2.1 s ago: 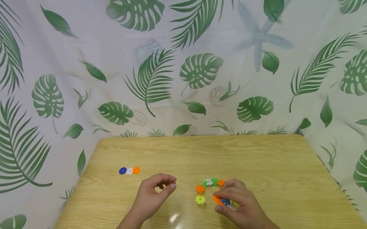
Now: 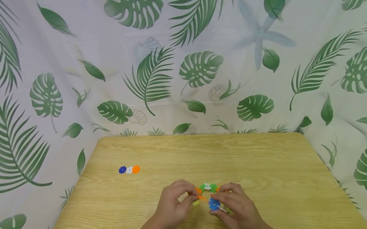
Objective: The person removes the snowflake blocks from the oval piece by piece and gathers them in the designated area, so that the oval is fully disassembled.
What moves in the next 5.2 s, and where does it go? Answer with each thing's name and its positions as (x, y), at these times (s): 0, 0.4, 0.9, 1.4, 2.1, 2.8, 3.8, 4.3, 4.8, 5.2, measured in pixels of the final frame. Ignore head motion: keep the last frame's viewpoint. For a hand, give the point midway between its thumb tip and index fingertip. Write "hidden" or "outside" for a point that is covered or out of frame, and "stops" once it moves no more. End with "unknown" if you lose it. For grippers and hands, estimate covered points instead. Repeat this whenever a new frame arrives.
orange snowflake block: (201, 197) (185, 187) (169, 180) (158, 176) (148, 172) (141, 172) stops
light blue snowflake block: (214, 204) (224, 200) (221, 201) (220, 202) (219, 202) (219, 203) (220, 203) (218, 203) (215, 204) (211, 205)
white snowflake block: (222, 208) (232, 205) (229, 207) (228, 208) (227, 208) (228, 209) (228, 209) (226, 208) (222, 209) (219, 211)
left hand: (201, 189) (187, 181) (172, 172) (163, 170) (154, 167) (148, 166) (149, 165) (160, 169) (185, 181) (205, 191)

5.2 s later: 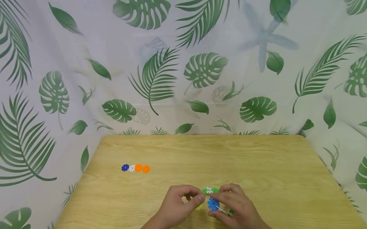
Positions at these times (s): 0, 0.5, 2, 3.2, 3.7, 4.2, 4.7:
multicolored snowflake block chain: (215, 193) (215, 194) (220, 193) stops
light blue snowflake block: (213, 204) (214, 207) (193, 188) (150, 172) (139, 174) (143, 177) (145, 176)
left hand: (208, 190) (217, 194) (198, 180) (157, 167) (146, 168) (151, 171) (151, 171)
right hand: (214, 198) (212, 199) (224, 198) (225, 197) (227, 198) (226, 198) (223, 199)

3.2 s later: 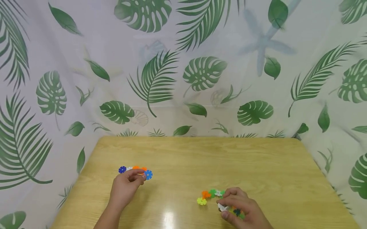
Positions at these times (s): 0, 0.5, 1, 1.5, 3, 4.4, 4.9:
multicolored snowflake block chain: (218, 197) (221, 198) (220, 197) (218, 197) (214, 201) (216, 210) (215, 212)
light blue snowflake block: (148, 174) (136, 176) (141, 179) (143, 178) stops
white snowflake block: (222, 207) (225, 208) (223, 208) (221, 209) (215, 210) (208, 209) (201, 206)
left hand: (155, 169) (143, 170) (148, 173) (149, 173) (190, 188) (208, 201) (206, 199)
right hand: (223, 199) (225, 200) (223, 201) (221, 202) (215, 203) (210, 203) (211, 204)

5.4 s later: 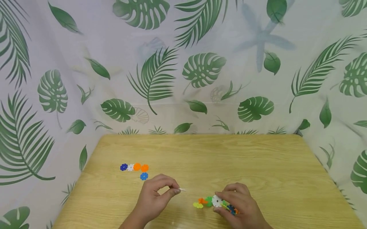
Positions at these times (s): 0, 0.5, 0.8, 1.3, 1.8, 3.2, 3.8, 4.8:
white snowflake block: (181, 190) (168, 180) (161, 179) (146, 175) (138, 175) (137, 176) stops
white snowflake block: (217, 201) (218, 202) (218, 202) (217, 202) (218, 202) (217, 203) (218, 204) (211, 206)
left hand: (185, 184) (171, 174) (165, 173) (152, 170) (144, 169) (143, 170) (146, 166) (190, 181)

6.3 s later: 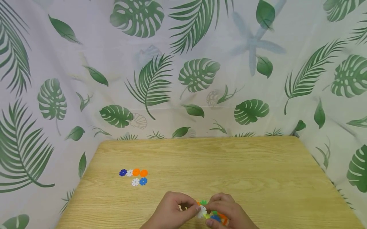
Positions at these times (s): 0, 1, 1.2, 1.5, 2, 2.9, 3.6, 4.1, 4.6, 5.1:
white snowflake block: (202, 211) (188, 198) (185, 195) (179, 192) (168, 190) (146, 184) (138, 182) (133, 181) (129, 182) (127, 183)
left hand: (205, 200) (192, 188) (189, 187) (183, 185) (174, 184) (153, 178) (145, 176) (140, 175) (136, 177) (134, 177)

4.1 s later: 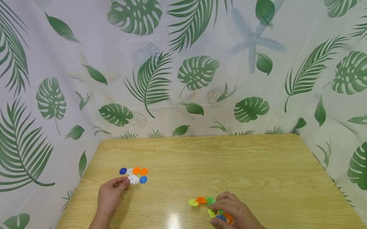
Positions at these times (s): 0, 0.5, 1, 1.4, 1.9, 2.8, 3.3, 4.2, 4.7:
multicolored snowflake block chain: (213, 207) (212, 208) (212, 208) (212, 208) (212, 208) (212, 209) (210, 209) (207, 211) (206, 211)
left hand: (140, 173) (136, 175) (134, 176) (135, 176) (137, 177) (171, 182) (185, 189) (203, 202) (206, 210)
right hand: (213, 206) (213, 206) (212, 207) (213, 207) (212, 206) (212, 207) (210, 208) (206, 208) (205, 211)

